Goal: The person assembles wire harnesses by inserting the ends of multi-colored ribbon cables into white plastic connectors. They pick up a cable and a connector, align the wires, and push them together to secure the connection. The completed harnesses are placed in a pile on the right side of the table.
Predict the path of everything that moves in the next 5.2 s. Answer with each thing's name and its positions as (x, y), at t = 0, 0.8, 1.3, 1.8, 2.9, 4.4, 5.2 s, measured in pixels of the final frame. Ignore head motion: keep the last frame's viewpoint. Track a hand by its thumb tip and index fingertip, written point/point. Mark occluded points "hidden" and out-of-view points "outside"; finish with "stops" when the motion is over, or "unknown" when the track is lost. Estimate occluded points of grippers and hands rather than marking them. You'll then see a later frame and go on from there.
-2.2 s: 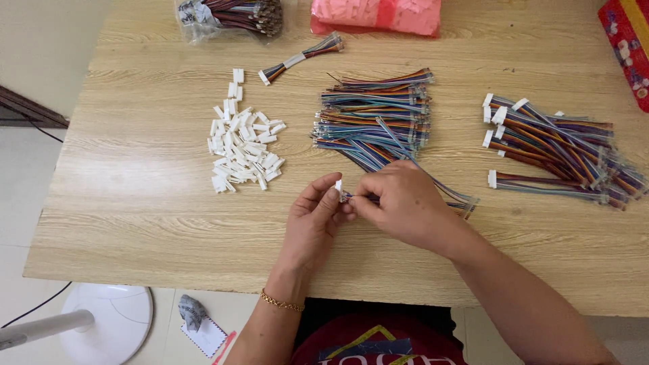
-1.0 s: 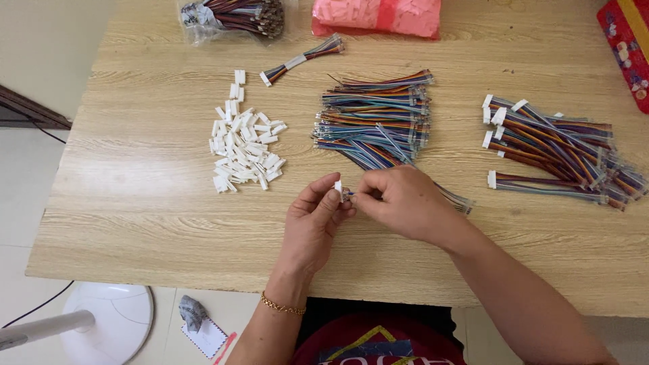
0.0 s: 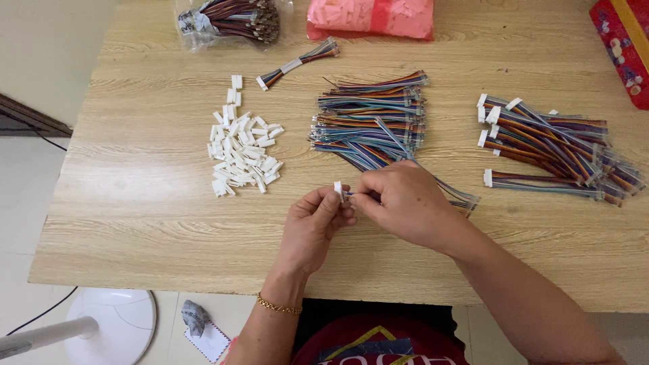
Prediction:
white plastic connector: (338, 190) (337, 190) (338, 190) (342, 189) (344, 189) (339, 189) (294, 182)
multi-colored ribbon cable: (406, 195) (406, 194) (406, 193) (398, 187) (407, 190) (406, 194) (345, 178)
left hand: (334, 194)/(345, 189) (333, 193)/(343, 191) (333, 192)/(344, 191) (338, 195)/(348, 192) (343, 196)/(350, 191) (338, 197)/(347, 192) (292, 187)/(303, 184)
right hand: (356, 199)/(365, 199) (356, 198)/(362, 201) (357, 198)/(361, 201) (357, 199)/(362, 195) (356, 202)/(365, 203) (352, 198)/(361, 200) (391, 170)/(387, 161)

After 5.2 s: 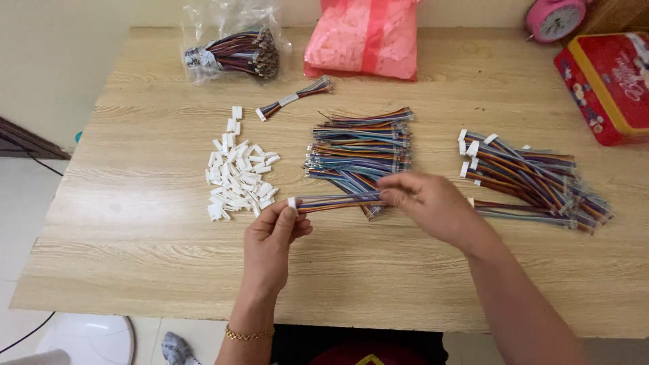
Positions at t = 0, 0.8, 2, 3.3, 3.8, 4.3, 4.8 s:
white plastic connector: (292, 204) hidden hidden hidden (336, 217) (340, 220) (341, 223)
multi-colored ribbon cable: (340, 202) (337, 198) (351, 206) (363, 219) (378, 220) (377, 224) (378, 225)
left hand: (290, 208)/(300, 206) (345, 209)/(337, 199) (304, 191)/(314, 194) (341, 207)/(348, 207) (329, 219)/(324, 207) (339, 222)/(344, 220) (336, 220)/(346, 217)
right hand: (383, 195)/(379, 187) (367, 195)/(366, 200) (393, 204)/(391, 207) (354, 211)/(353, 212) (359, 208)/(358, 211) (357, 218)/(362, 217) (361, 221)/(365, 220)

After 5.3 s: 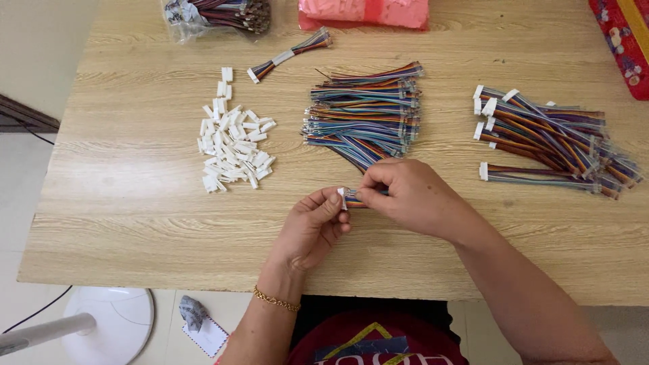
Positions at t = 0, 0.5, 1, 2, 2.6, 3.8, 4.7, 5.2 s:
multi-colored ribbon cable: (383, 199) (386, 196) (397, 197) (393, 199) (399, 200) hidden hidden hidden
multi-colored ribbon cable: hidden hidden hidden hidden hidden (375, 78) (316, 158) (322, 146)
left hand: (336, 194)/(346, 193) (338, 193)/(348, 197) (339, 192)/(348, 188) (341, 195)/(350, 192) (344, 196)/(351, 191) (335, 207)/(339, 191) (349, 168)/(362, 171) (348, 173)/(356, 175)
right hand: (361, 195)/(366, 193) (362, 195)/(367, 192) (361, 194)/(366, 189) (356, 197)/(362, 195) (356, 192)/(361, 190) (423, 70)/(414, 63) (368, 171)/(362, 173) (372, 169)/(367, 170)

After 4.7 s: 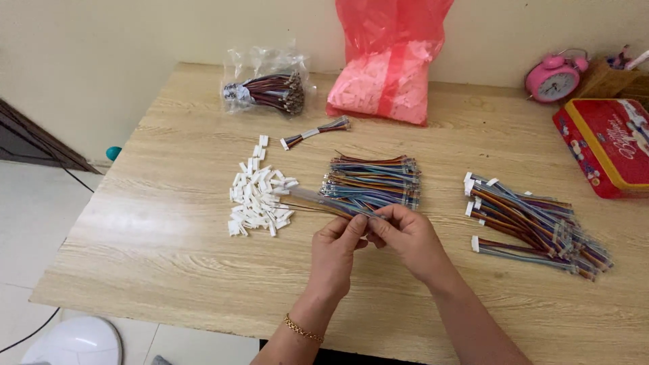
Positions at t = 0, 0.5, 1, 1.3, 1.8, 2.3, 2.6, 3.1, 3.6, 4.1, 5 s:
multi-colored ribbon cable: (333, 206) (339, 197) (336, 206) (331, 207) (334, 210) (346, 219) (352, 224) (363, 229) (364, 232) (370, 236) (373, 230)
left hand: (360, 217)/(370, 221) (359, 221)/(365, 225) (349, 219)/(358, 226) (350, 218)/(358, 222) (348, 218)/(357, 224) (316, 203)/(323, 207) (321, 204)/(328, 212) (350, 219)/(353, 222) (351, 222)/(357, 223) stops
right hand: (374, 222)/(369, 223) (379, 221)/(374, 221) (379, 226)/(375, 227) (376, 230)/(372, 231) (380, 230)/(376, 229) (392, 240)/(387, 240) (397, 241)/(392, 241) (364, 231)/(360, 217) (360, 231)/(351, 226) (362, 238)/(359, 237) (361, 234)/(354, 234)

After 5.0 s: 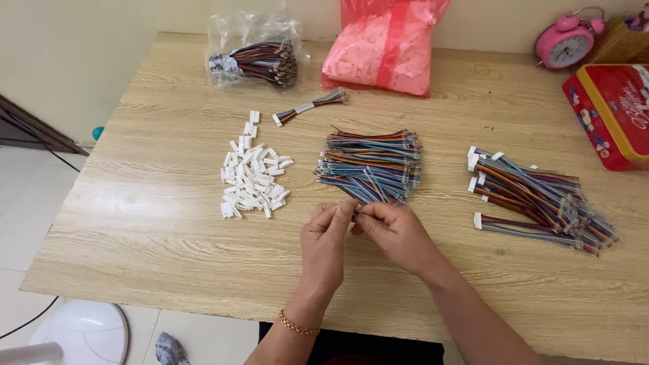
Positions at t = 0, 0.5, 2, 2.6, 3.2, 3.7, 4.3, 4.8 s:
multi-colored ribbon cable: (371, 215) (374, 214) (373, 219) (371, 219) (363, 218) (362, 216) (357, 213) (353, 213)
left hand: (348, 207)/(357, 205) (353, 211)/(358, 218) (348, 207)/(355, 210) (342, 208)/(351, 210) (330, 207)/(339, 209) (317, 204)/(337, 215) (331, 207)/(337, 210) (278, 214)/(268, 214)
right hand: (359, 219)/(352, 220) (360, 216)/(354, 209) (365, 221)/(360, 221) (359, 220)/(353, 213) (346, 218)/(341, 220) (348, 216)/(344, 219) (348, 216)/(346, 219) (340, 215)/(342, 223)

